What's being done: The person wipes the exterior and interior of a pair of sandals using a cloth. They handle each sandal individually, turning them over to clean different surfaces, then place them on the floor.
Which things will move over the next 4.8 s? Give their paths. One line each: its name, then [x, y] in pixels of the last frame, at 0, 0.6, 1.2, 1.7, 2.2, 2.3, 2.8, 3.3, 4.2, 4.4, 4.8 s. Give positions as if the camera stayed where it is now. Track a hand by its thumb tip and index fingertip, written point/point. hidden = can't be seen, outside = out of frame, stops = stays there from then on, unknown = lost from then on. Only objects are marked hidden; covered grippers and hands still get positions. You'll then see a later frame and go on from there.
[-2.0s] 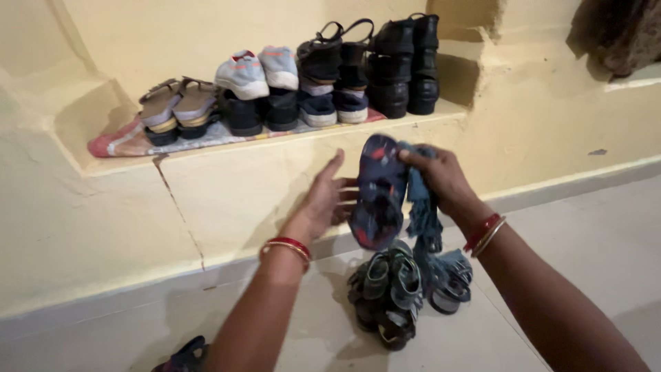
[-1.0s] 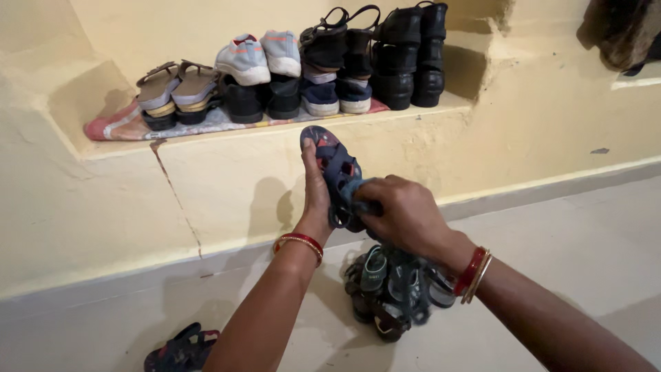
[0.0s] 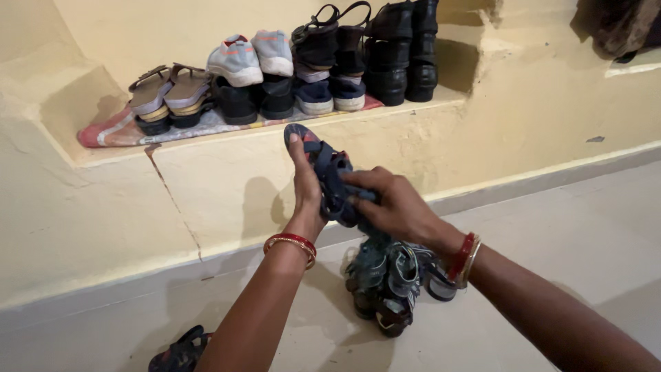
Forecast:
navy and red sandal: [328, 176] [333, 171] [327, 156] [315, 164] [341, 177] [332, 177] [315, 153] [289, 164] [312, 171] [313, 170] [313, 164]
blue cloth rag: [367, 212] [397, 214] [342, 185] [399, 178] [398, 195] [407, 182] [338, 203] [388, 190] [351, 227] [349, 207] [348, 231]
left hand: [291, 136]/[332, 147] [291, 121]/[321, 136] [299, 120]/[324, 142] [278, 109]/[302, 136] [306, 127]/[341, 148] [290, 129]/[327, 143] [260, 133]/[299, 137] [235, 136]/[275, 130] [263, 130]/[305, 140] [267, 129]/[312, 140] [267, 127]/[312, 138]
right hand: [356, 204]/[340, 175] [382, 185]/[366, 184] [354, 221]/[335, 197] [393, 199]/[389, 164] [389, 175]/[382, 148] [393, 151]/[392, 141] [346, 220]/[328, 195] [389, 210]/[381, 177] [364, 248]/[339, 216] [368, 227]/[342, 203] [351, 231]/[330, 195]

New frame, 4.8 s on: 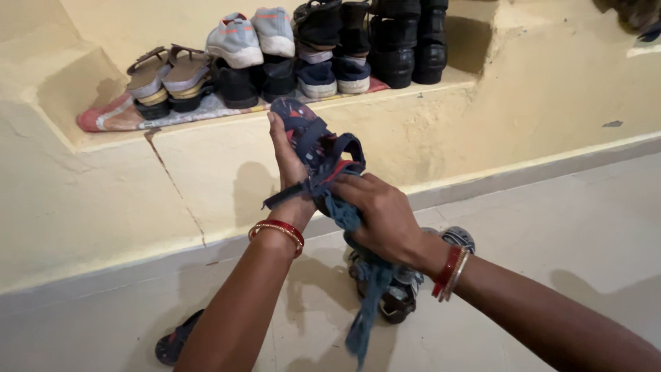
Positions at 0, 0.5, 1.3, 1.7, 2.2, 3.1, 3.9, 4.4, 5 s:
navy and red sandal: [315, 153] [307, 156] [326, 154] [335, 150] [332, 163] [382, 166] [373, 184] [365, 150] [368, 166]
blue cloth rag: [351, 222] [372, 204] [407, 185] [352, 180] [403, 198] [431, 153] [400, 176] [367, 185] [432, 170]
left hand: [267, 115]/[314, 125] [256, 115]/[304, 121] [293, 113]/[328, 127] [308, 119]/[343, 128] [293, 122]/[341, 134] [348, 127]/[389, 134] [353, 132]/[393, 148] [341, 126]/[388, 133] [341, 120]/[380, 138]
right hand: [354, 222]/[332, 185] [373, 215]/[356, 186] [398, 177]/[395, 148] [365, 192]/[349, 158] [372, 163]/[359, 147] [430, 127]/[424, 113] [398, 176]/[395, 157] [385, 188]/[371, 165] [416, 137]/[417, 124]

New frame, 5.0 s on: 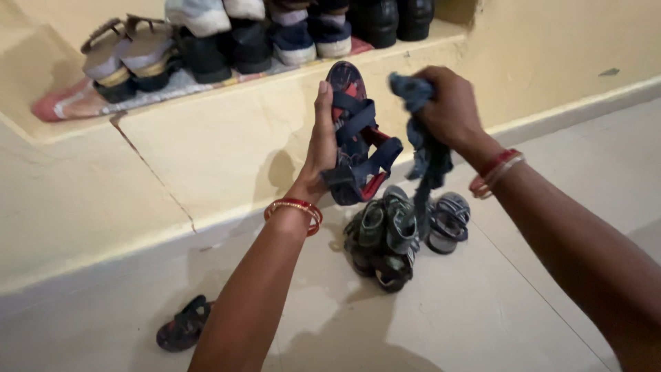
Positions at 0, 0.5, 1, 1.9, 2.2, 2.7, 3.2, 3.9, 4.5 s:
navy and red sandal: [355, 134] [354, 164] [376, 138] [378, 104] [375, 122] [364, 130] [361, 104] [359, 106] [354, 107]
blue cloth rag: [423, 134] [380, 153] [426, 123] [412, 129] [407, 138] [429, 141] [360, 136] [353, 145] [349, 113]
left hand: [322, 85]/[367, 103] [340, 94]/[380, 111] [334, 61]/[340, 80] [338, 82]/[349, 103] [355, 77]/[358, 105] [329, 86]/[317, 93] [296, 81]/[314, 78] [303, 88]/[341, 89] [303, 82]/[344, 80]
right hand: [405, 99]/[405, 86] [379, 144]/[369, 119] [415, 83]/[414, 80] [400, 96]/[411, 87] [391, 110]/[400, 106] [396, 103]/[399, 99] [375, 154]/[356, 116] [368, 158]/[350, 129] [352, 132]/[347, 95]

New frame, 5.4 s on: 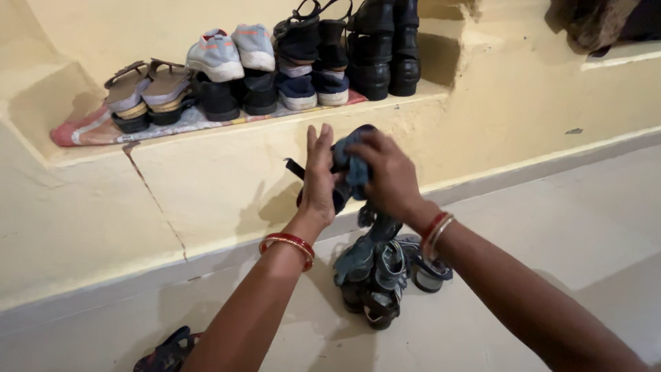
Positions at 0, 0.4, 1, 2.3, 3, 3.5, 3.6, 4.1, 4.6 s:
navy and red sandal: [342, 170] [341, 152] [348, 157] [366, 205] [332, 286] [308, 294] stops
navy and red sandal: [167, 353] [167, 353] [167, 353] [167, 353] [167, 353] [167, 353] [167, 353] [180, 357] [183, 358]
blue cloth rag: [356, 167] [362, 177] [370, 149] [405, 191] [395, 258] [368, 264] [355, 263] [292, 299] [303, 284]
left hand: [323, 130]/[310, 126] [312, 120]/[300, 114] [329, 130]/[333, 129] [361, 170]/[372, 177] [322, 255]/[329, 263] [303, 261]/[301, 272] [279, 261]/[275, 267] [217, 351]/[201, 351] [221, 345]/[213, 349]
right hand: [358, 176]/[349, 148] [362, 187]/[355, 165] [372, 161]/[372, 120] [380, 154]/[374, 160] [375, 223]/[377, 227] [345, 233]/[350, 235] [335, 239]/[343, 243] [271, 282]/[272, 279] [278, 264]/[283, 265]

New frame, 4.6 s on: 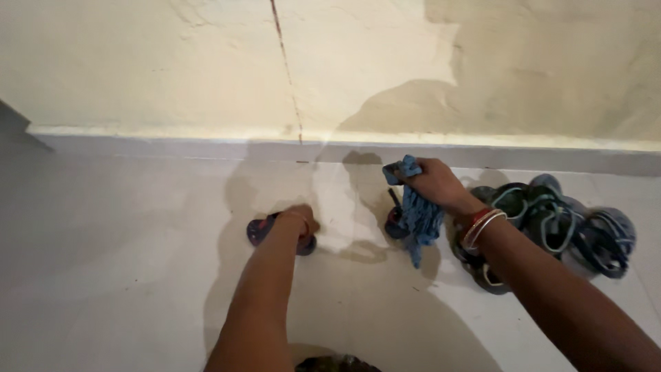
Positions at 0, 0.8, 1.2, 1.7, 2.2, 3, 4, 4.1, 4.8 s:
navy and red sandal: [281, 232] [433, 146] [589, 132] outside outside outside outside outside [637, 136]
blue cloth rag: [417, 207] [502, 189] [568, 144] outside outside outside [628, 153] [623, 161] [578, 224]
left hand: [312, 230]/[304, 231] [420, 95]/[428, 100] [572, 43]/[593, 46] outside outside [658, 17]/outside [617, 64]/[595, 108] [607, 76]/[584, 123] [548, 123]/[565, 108]
right hand: [396, 175]/[399, 177] [501, 132]/[499, 143] [559, 144]/[579, 84] outside outside outside [615, 163]/[640, 124] [609, 165]/[628, 134] [583, 207]/[563, 179]

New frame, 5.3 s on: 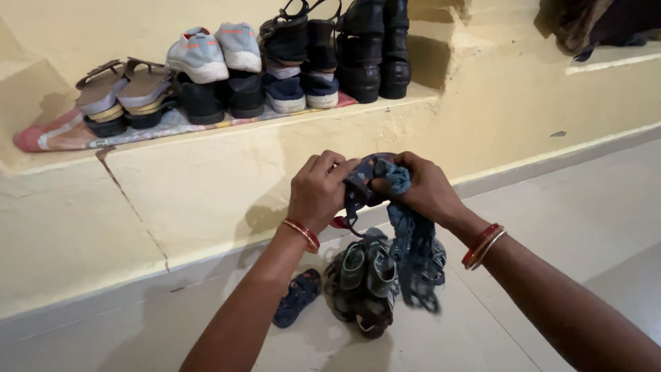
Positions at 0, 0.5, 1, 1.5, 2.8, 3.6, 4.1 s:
navy and red sandal: [358, 188] [356, 205] [341, 228] [312, 239] [354, 164] [335, 166] [335, 179]
blue cloth rag: [406, 212] [404, 214] [388, 230] [358, 239] [400, 189] [390, 204] [386, 211]
left hand: [336, 182]/[357, 165] [355, 191]/[361, 174] [310, 165]/[307, 166] [130, 270]/[116, 265] [372, 187]/[357, 196] [355, 171]/[341, 170] [350, 168]/[348, 171]
right hand: [379, 186]/[388, 172] [384, 184]/[391, 167] [366, 202]/[368, 184] [334, 213]/[333, 195] [390, 146]/[396, 139] [372, 166]/[378, 156] [364, 177]/[371, 166]

